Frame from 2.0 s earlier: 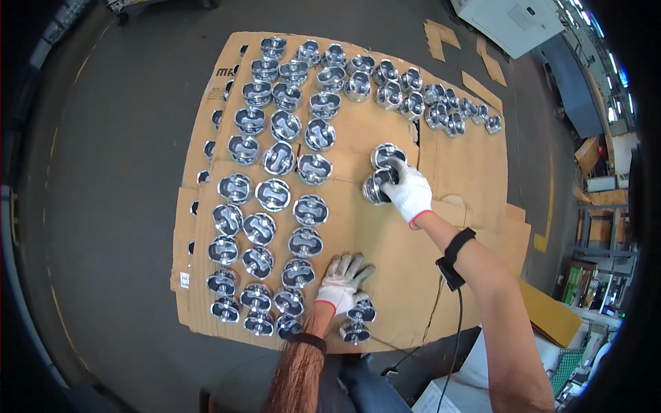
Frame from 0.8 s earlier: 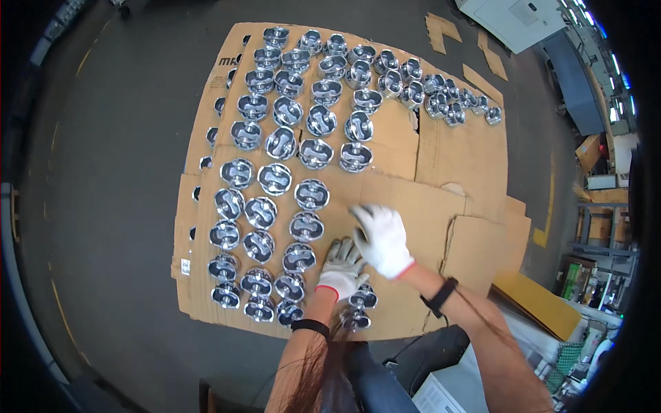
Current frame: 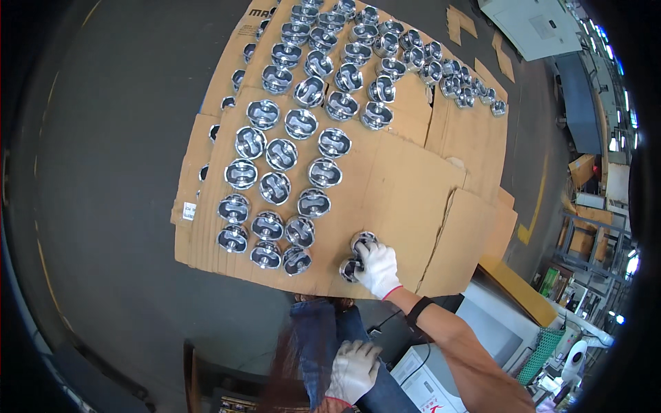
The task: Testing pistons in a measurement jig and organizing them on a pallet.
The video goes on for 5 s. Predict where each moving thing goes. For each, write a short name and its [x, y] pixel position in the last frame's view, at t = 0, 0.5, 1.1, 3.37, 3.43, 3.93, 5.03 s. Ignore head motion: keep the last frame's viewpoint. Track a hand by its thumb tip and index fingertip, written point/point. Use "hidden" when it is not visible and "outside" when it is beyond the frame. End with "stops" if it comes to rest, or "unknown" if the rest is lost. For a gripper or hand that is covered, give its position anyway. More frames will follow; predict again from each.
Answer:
pair of silver pistons: [357, 257] [365, 161] [456, 210] hidden hidden hidden hidden
left hand: [378, 362]/[377, 349] [353, 357]/[350, 344] outside/[432, 403] unknown
right hand: [359, 268]/[360, 243] [367, 168]/[366, 144] [430, 406]/[406, 395] outside outside outside outside

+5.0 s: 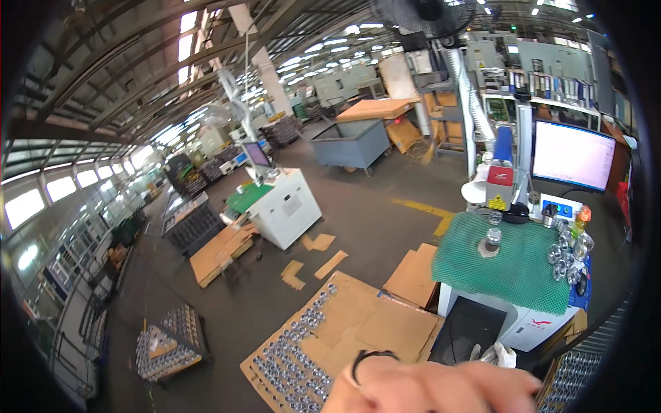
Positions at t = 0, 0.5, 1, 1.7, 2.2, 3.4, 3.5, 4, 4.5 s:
right hand: [493, 344]/[491, 346] [492, 349]/[487, 353] [483, 346]/[477, 352] [472, 348]/[463, 349] [461, 366]/[468, 359] outside outside unknown

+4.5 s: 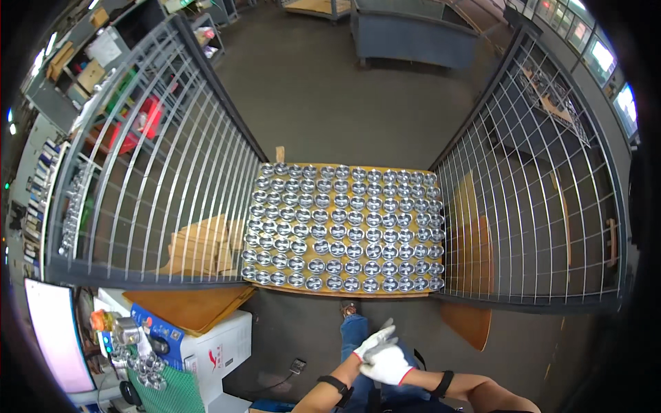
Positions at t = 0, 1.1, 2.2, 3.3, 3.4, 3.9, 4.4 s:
pair of silver pistons: [371, 277] [392, 278] [398, 323] [289, 380] [254, 402] [156, 406] [139, 383]
bunch of silver pistons: [343, 276] [369, 259] [377, 270] hidden hidden outside [138, 410]
left hand: [396, 329]/[398, 326] [356, 283]/[368, 277] [374, 290]/[370, 283] outside outside outside [177, 396]/[178, 391]
right hand: [366, 363]/[374, 361] [388, 289]/[377, 281] [397, 336]/[400, 325] [296, 381]/[288, 362] [264, 400]/[257, 387] [163, 401]/[158, 398] [148, 378]/[142, 373]

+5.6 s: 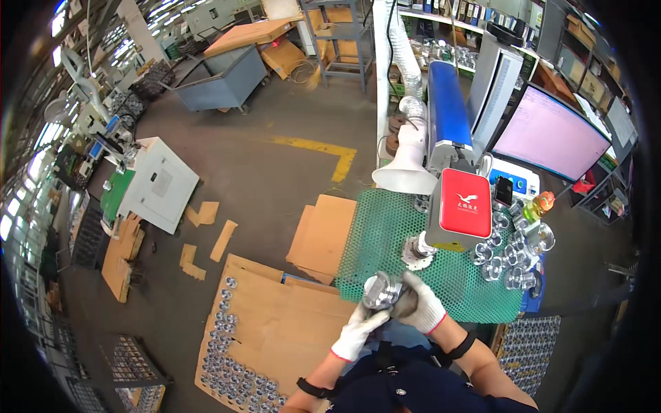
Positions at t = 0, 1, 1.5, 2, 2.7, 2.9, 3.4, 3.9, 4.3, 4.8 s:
silver piston: [424, 244] [352, 313] [319, 338] [321, 354] [326, 344] [331, 346] [336, 337] [344, 328] [331, 343] [327, 311]
silver piston: [381, 291] [462, 285] [418, 245] [422, 243] [421, 250] [414, 250] [412, 250] [415, 247] [419, 246] [423, 246]
left hand: [387, 314]/[380, 292] [419, 239]/[411, 234] [337, 340]/[319, 329] [328, 356]/[315, 347] [335, 343]/[321, 335] [341, 348]/[323, 336] [348, 343]/[329, 329] [354, 334]/[335, 321] [342, 346]/[324, 335] [340, 322]/[306, 288]
right hand: [405, 274]/[388, 277] [454, 275]/[450, 273] [416, 255]/[416, 244] [416, 242]/[414, 234] [428, 249]/[418, 239] [412, 251]/[411, 246] [434, 240]/[422, 233] [436, 239]/[421, 235] [425, 240]/[414, 236] [444, 289]/[455, 278]

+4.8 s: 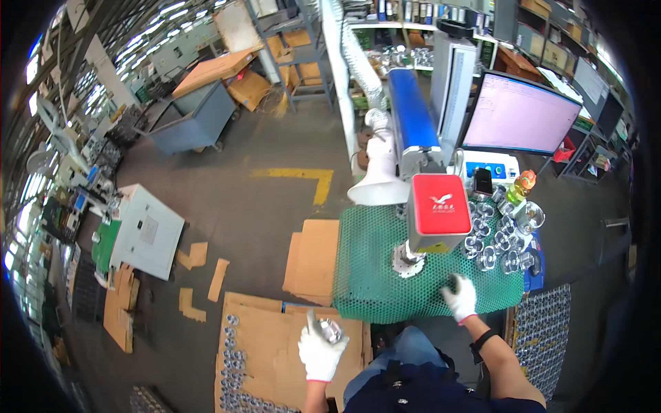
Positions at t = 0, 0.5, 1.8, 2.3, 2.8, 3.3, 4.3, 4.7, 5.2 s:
silver piston: [329, 331] [335, 324] [363, 298] [381, 230] stops
silver piston: [413, 251] [413, 251] [413, 251] [413, 251] [413, 251] [413, 251] [413, 247] [387, 261] [305, 330]
silver piston: [472, 247] [472, 247] [472, 247] [472, 247] [473, 249] [394, 308] [455, 318] [436, 286] [414, 251]
left hand: [346, 339]/[307, 312] [357, 331]/[312, 295] [359, 309]/[350, 302] [374, 323]/[365, 317] [393, 324]/[384, 310] [362, 351]/[346, 339] [429, 280]/[417, 256] [401, 271]/[378, 254] [321, 331]/[300, 324]
right hand: [445, 290]/[454, 276] [463, 287]/[471, 278] [365, 296]/[362, 292] [389, 291]/[386, 283] [471, 255]/[471, 253] [401, 292]/[392, 298] [457, 304]/[445, 308] [436, 276]/[437, 260] [415, 264]/[415, 235]

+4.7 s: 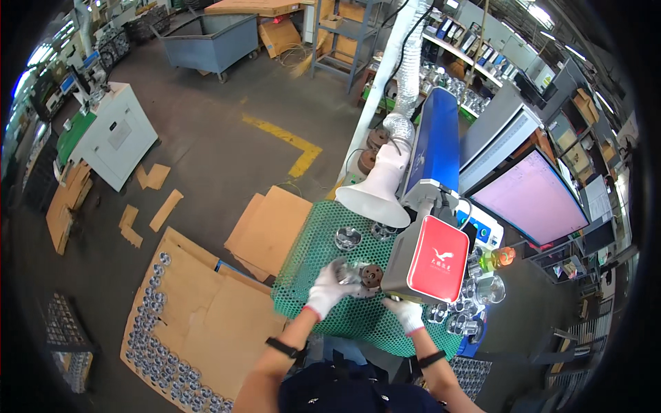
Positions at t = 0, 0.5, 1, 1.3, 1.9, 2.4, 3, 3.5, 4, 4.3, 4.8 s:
silver piston: [347, 274] [235, 309] [267, 329] [277, 333] [273, 332] [288, 350] [312, 353] [341, 258] stops
silver piston: [382, 316] [375, 273] [374, 273] [376, 272] stops
silver piston: [438, 313] [438, 313] [438, 313] [438, 313] [438, 313] [438, 313] [438, 313] [438, 313] [443, 311] [436, 314] [313, 330]
left hand: [355, 288]/[339, 260] [251, 315]/[231, 296] [282, 344]/[266, 317] [294, 347]/[276, 321] [290, 345]/[261, 307] [306, 349]/[282, 305] [319, 354]/[319, 338] [287, 324]/[291, 319] [334, 326]/[326, 314] [317, 334]/[310, 320] [327, 348]/[318, 314]
right hand: [384, 304]/[391, 288] [369, 284]/[382, 256] [368, 283]/[381, 258] [370, 279]/[381, 257] [368, 281]/[382, 266] [367, 331]/[377, 319] [322, 353]/[317, 335] [345, 259]/[350, 252] [435, 311]/[442, 311] [430, 308]/[429, 310] [342, 309]/[323, 309]

